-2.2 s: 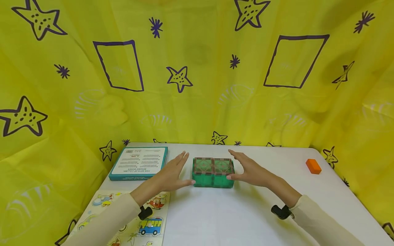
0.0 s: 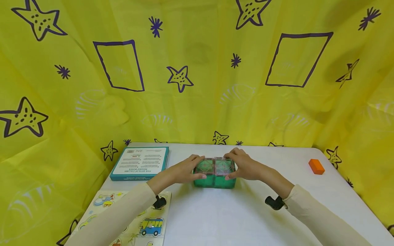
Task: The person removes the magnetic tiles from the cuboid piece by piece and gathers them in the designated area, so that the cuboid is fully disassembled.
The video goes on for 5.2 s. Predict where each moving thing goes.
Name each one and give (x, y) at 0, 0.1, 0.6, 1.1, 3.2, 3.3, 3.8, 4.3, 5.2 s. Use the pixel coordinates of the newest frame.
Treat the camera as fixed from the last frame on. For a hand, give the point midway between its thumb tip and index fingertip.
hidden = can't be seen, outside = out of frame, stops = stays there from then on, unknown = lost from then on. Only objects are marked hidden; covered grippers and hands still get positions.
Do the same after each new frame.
pink square magnetic tile: (225, 166) (225, 166) (231, 156) (258, 151) (283, 162) stops
right hand: (228, 168) (227, 168) (234, 158) (260, 153) (277, 159) (268, 159) (236, 167) (236, 171) (242, 175)

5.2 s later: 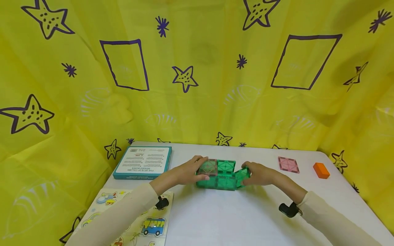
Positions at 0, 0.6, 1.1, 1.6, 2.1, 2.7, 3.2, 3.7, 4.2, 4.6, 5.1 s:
green square magnetic tile: (243, 177) (243, 178) (243, 178) (250, 169) (264, 162) stops
right hand: (245, 177) (248, 180) (247, 180) (255, 170) (269, 163) (270, 163) (272, 167) (268, 163) (236, 158) (229, 179) (230, 182)

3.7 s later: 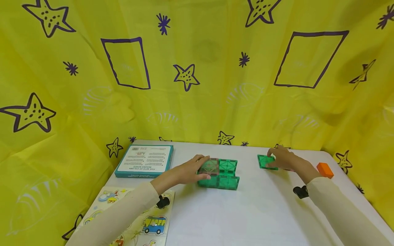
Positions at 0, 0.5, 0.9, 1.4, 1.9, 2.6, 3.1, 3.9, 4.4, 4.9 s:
green square magnetic tile: (228, 182) (228, 182) (228, 183) (228, 183) (228, 184) (240, 159) (247, 152) (245, 157) stops
right hand: (270, 163) (238, 158) (230, 179) (232, 182) (232, 183) (246, 156) (250, 146) (246, 152) (245, 153) (243, 151)

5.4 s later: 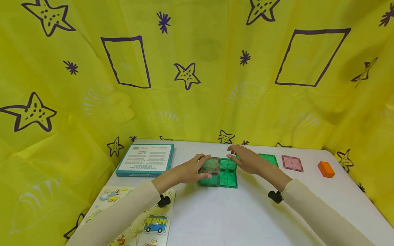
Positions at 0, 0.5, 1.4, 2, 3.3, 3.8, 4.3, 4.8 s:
green square magnetic tile: (228, 164) (228, 164) (229, 160) (249, 153) hidden hidden (304, 193) (304, 193)
right hand: (231, 155) (230, 162) (233, 155) (255, 148) unknown

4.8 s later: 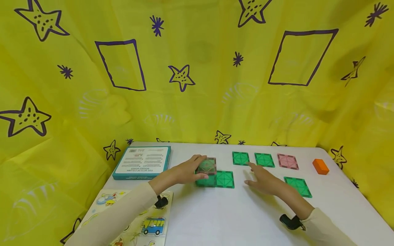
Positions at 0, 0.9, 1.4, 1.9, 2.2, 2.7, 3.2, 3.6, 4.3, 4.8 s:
green square magnetic tile: (225, 179) (225, 179) (230, 179) (249, 178) (262, 178) (266, 180) stops
right hand: (249, 173) (227, 178) (232, 179) (251, 180) (265, 180) (270, 185) (262, 182) (234, 164) (211, 166) (216, 166)

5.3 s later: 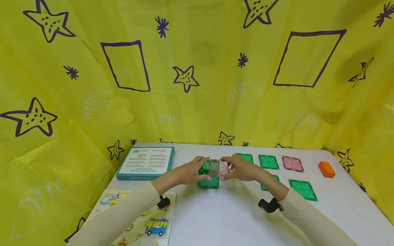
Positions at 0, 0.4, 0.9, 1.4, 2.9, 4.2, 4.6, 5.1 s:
pink square magnetic tile: (219, 168) (233, 163) (249, 172) (245, 177) stops
green square magnetic tile: (209, 182) (209, 182) (209, 182) (209, 182) (209, 181) (209, 183) (214, 186) (232, 195)
right hand: (224, 169) (238, 165) (255, 172) (249, 181) (213, 179) (211, 184) (214, 187) (234, 190)

